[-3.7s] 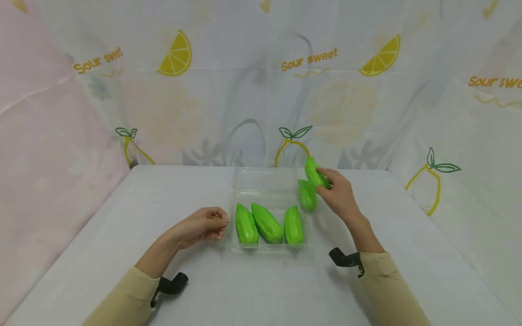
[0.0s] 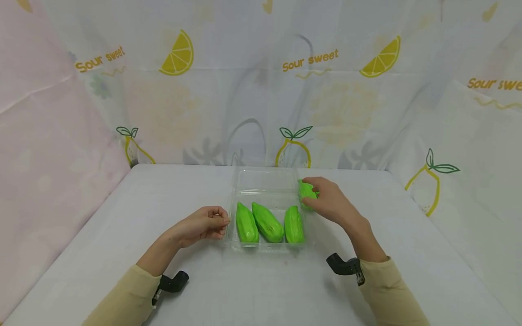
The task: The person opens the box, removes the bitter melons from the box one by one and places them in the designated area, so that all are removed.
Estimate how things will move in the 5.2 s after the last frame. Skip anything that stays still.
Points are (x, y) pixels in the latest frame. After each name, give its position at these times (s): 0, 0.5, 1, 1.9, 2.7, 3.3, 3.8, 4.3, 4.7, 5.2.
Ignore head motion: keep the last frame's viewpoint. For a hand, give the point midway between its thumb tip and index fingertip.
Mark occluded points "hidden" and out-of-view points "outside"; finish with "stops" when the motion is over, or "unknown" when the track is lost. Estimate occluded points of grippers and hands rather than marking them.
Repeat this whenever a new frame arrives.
green bitter melon: (294, 225) (294, 225) (294, 225) (292, 225) (292, 222) (293, 218) (295, 212) (298, 204) (301, 199) (309, 189)
right hand: (299, 190) (287, 205) (283, 216) (281, 227) (288, 226) (288, 219) (290, 210) (295, 204) (300, 199) (309, 189)

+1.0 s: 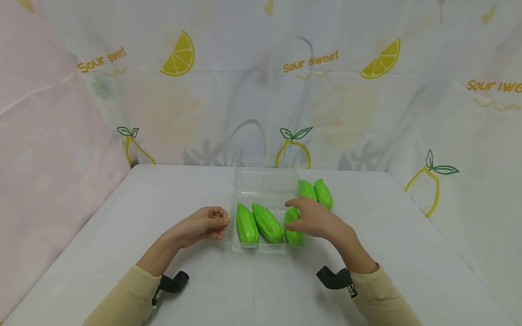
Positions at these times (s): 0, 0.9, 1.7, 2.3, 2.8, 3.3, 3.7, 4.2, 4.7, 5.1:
green bitter melon: (294, 226) (292, 225) (292, 222) (293, 218) (295, 212) (298, 205) (301, 200) (309, 190) (324, 179) (336, 175)
right hand: (283, 217) (281, 228) (288, 226) (288, 220) (290, 210) (295, 205) (300, 199) (309, 190) (324, 178) (338, 175)

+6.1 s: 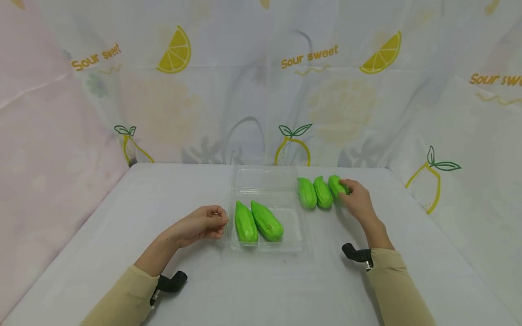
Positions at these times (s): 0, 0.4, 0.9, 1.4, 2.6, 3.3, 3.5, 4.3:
right hand: (338, 188) (336, 191) (335, 190) (338, 187) (305, 183) (280, 201) (273, 206) (260, 221)

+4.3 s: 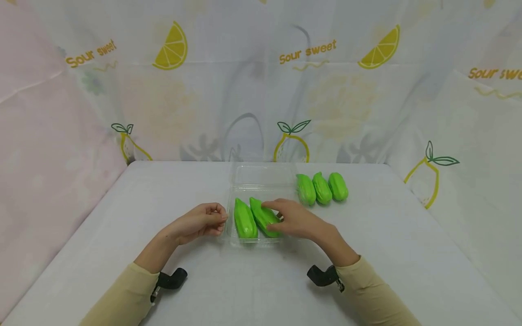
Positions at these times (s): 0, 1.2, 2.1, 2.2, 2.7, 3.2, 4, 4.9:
green bitter melon: (265, 217) (265, 215) (271, 206) (273, 205) (284, 195) (295, 187) (312, 177) (333, 173)
right hand: (259, 218) (262, 216) (269, 207) (270, 206) (282, 195) (294, 187) (312, 177) (333, 173)

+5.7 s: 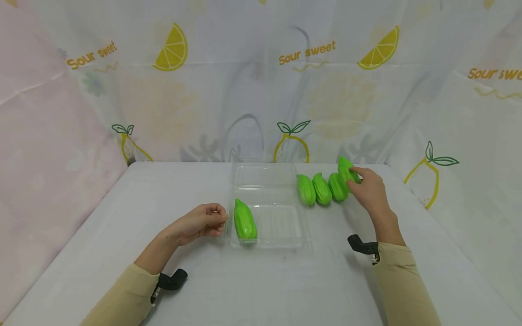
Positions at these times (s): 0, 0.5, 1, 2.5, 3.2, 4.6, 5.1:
green bitter melon: (348, 173) (355, 177) (354, 186) stops
right hand: (348, 175) (355, 178) (354, 186) (356, 186) (344, 179) (289, 183) (271, 195)

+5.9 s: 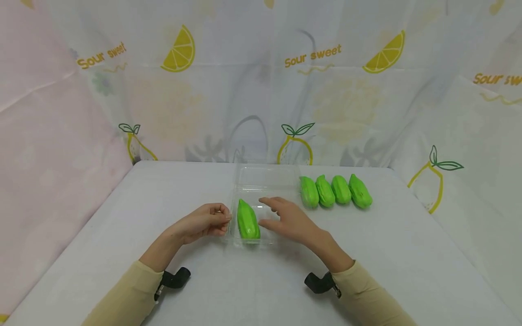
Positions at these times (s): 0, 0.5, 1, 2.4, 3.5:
green bitter melon: (248, 222) (248, 222) (247, 222) (257, 212) (273, 200)
right hand: (255, 212) (244, 217) (239, 222) (255, 213) (270, 199)

